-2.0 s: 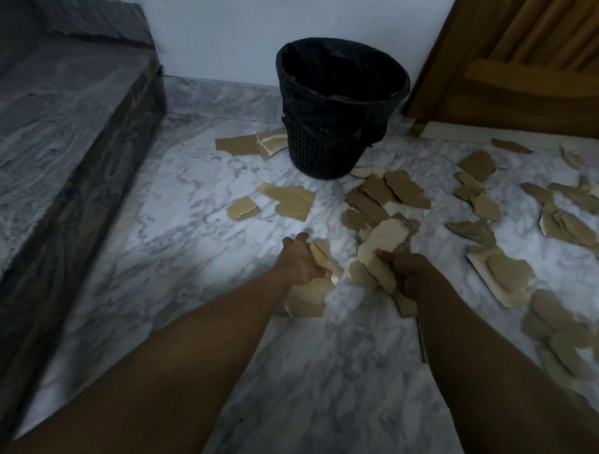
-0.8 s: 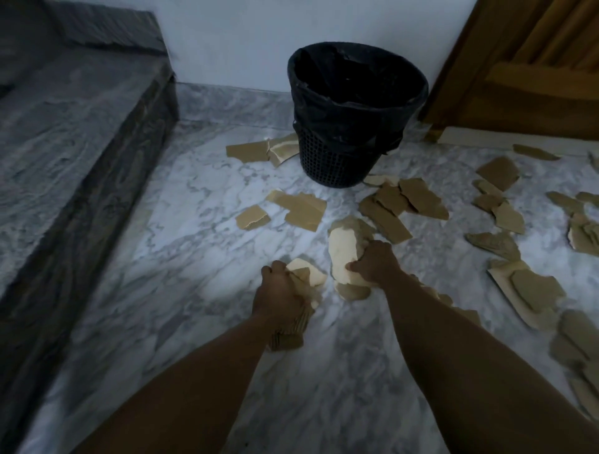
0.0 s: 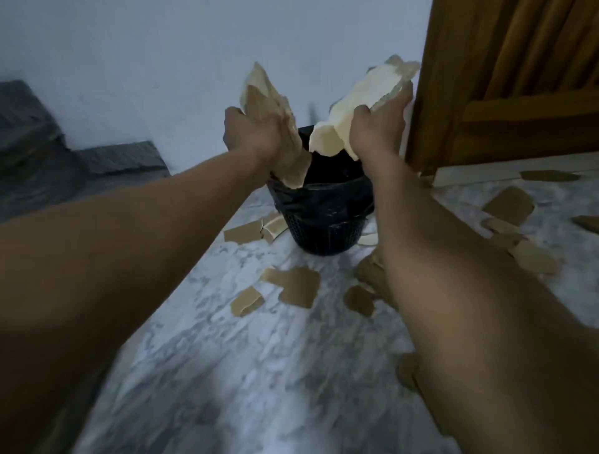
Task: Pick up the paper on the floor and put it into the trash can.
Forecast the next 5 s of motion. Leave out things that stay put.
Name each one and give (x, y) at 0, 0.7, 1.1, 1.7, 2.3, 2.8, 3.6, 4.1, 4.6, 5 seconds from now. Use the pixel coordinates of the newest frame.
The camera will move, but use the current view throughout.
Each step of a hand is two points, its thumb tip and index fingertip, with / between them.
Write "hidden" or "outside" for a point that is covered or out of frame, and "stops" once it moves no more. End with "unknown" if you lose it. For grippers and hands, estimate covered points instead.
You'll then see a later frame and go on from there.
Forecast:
bunch of brown cardboard scraps: (275, 126) (304, 180) stops
small bunch of torn cardboard: (247, 301) (247, 301) (247, 301) (276, 283) (301, 267) (257, 302) (254, 260) (254, 242) (256, 243) (248, 240)
stack of brown and cream cardboard scraps: (299, 286) (299, 286) (299, 286) (294, 279) (342, 309) (321, 317) (284, 293) (275, 239) (269, 214) (258, 225)
left hand: (281, 107)/(256, 115) (268, 146)/(252, 160) (288, 247)/(276, 235) (274, 279)/(275, 266) (286, 271)/(283, 265) (242, 311)/(241, 296) (246, 264)/(241, 253) (256, 246)/(253, 235) (258, 247)/(254, 229) (250, 243)/(248, 233)
right hand: (365, 107)/(408, 82) (343, 142)/(350, 132) (318, 219)/(322, 210) (277, 286)/(313, 272) (327, 290)/(358, 288) (306, 314)/(333, 296) (283, 282)/(287, 291) (269, 234)/(284, 239) (266, 217)/(274, 216) (263, 241)/(268, 224)

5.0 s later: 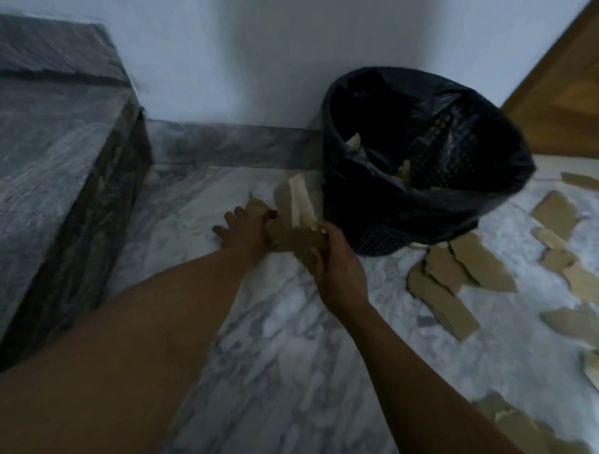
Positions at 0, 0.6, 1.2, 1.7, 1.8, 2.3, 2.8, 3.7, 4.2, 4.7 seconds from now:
small bunch of torn cardboard: (262, 223) (360, 325) (374, 315) (462, 296) (470, 304) (447, 319) (440, 320) (446, 279) (438, 313) (446, 318)
stack of brown and cream cardboard scraps: (299, 217) (446, 310) (421, 339) (522, 341) (513, 341) (512, 264) (498, 257) (495, 310) (499, 346) (574, 343)
left hand: (270, 231)/(264, 213) (358, 338)/(351, 304) (358, 318)/(351, 332) (454, 306)/(432, 287) (468, 313)/(451, 274) (447, 330)/(414, 311) (443, 333)/(426, 287) (439, 297)/(438, 260) (432, 337)/(410, 284) (449, 325)/(426, 296)
right hand: (312, 248)/(320, 221) (433, 312)/(455, 316) (412, 343)/(426, 336) (507, 349)/(509, 354) (498, 347)/(500, 354) (504, 265)/(506, 272) (490, 262)/(501, 252) (475, 299)/(492, 292) (490, 346)/(498, 340) (548, 335)/(558, 338)

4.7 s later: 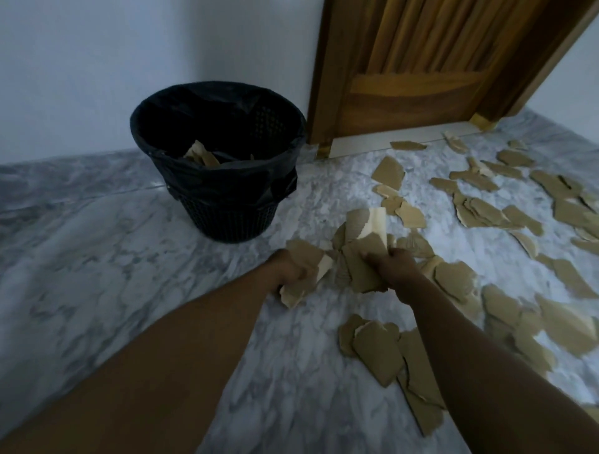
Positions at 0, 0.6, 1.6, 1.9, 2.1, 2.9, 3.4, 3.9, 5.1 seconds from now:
black mesh trash can with liner: (223, 161) (223, 161) (223, 161) (229, 161) (253, 146) outside outside (585, 203) (580, 206)
small bunch of torn cardboard: (305, 270) (342, 273) (190, 136) (190, 149) hidden hidden hidden hidden hidden
stack of brown and cream cardboard scraps: (363, 249) (391, 234) (158, 73) (158, 73) hidden hidden hidden hidden hidden
bunch of tan cardboard pieces: (373, 348) (373, 348) (373, 348) (373, 348) (373, 348) (373, 348) (373, 348) (373, 348) (390, 351)
stack of large brown cardboard pieces: (421, 374) (421, 374) (421, 374) (421, 374) (421, 374) (421, 374) (421, 374) (421, 374) (438, 400)
left hand: (305, 273)/(290, 258) (340, 275)/(329, 252) (199, 101)/(190, 94) (172, 147)/(169, 131) (193, 100)/(179, 78) (522, 83)/(517, 48) (580, 162)/(560, 142) (583, 179)/(551, 162) (380, 366)/(415, 331)
right hand: (362, 254)/(379, 255) (383, 232)/(397, 236) (245, 85)/(281, 51) (275, 153)/(286, 162) (307, 106)/(310, 121) outside outside outside (452, 366)/(460, 387)

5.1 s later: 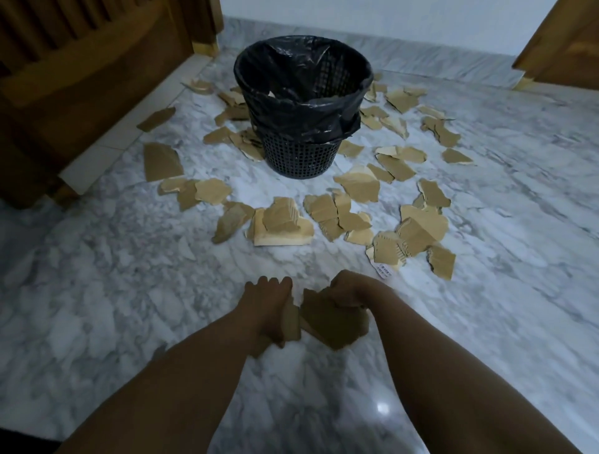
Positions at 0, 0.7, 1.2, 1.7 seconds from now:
bunch of tan cardboard pieces: (281, 326) (271, 334) (276, 323) (278, 321)
stack of large brown cardboard pieces: (333, 318) (322, 309) (293, 270) (267, 236)
left hand: (282, 346)/(284, 290) (283, 358)/(263, 294) (279, 312)/(265, 277) (287, 306)/(267, 273)
right hand: (321, 292)/(337, 296) (318, 306)/(325, 288) unknown

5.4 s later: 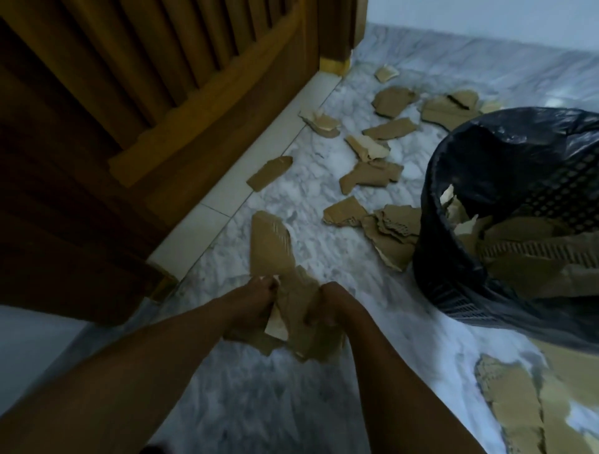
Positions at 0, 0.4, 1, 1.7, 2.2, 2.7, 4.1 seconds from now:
black mesh trash can with liner: (515, 225) (515, 225) (515, 225) (515, 225) (524, 240) outside outside
bunch of tan cardboard pieces: hidden (280, 262) (284, 253) outside (496, 253) hidden hidden
stack of large brown cardboard pieces: hidden (359, 300) (347, 284) outside (579, 266) hidden hidden

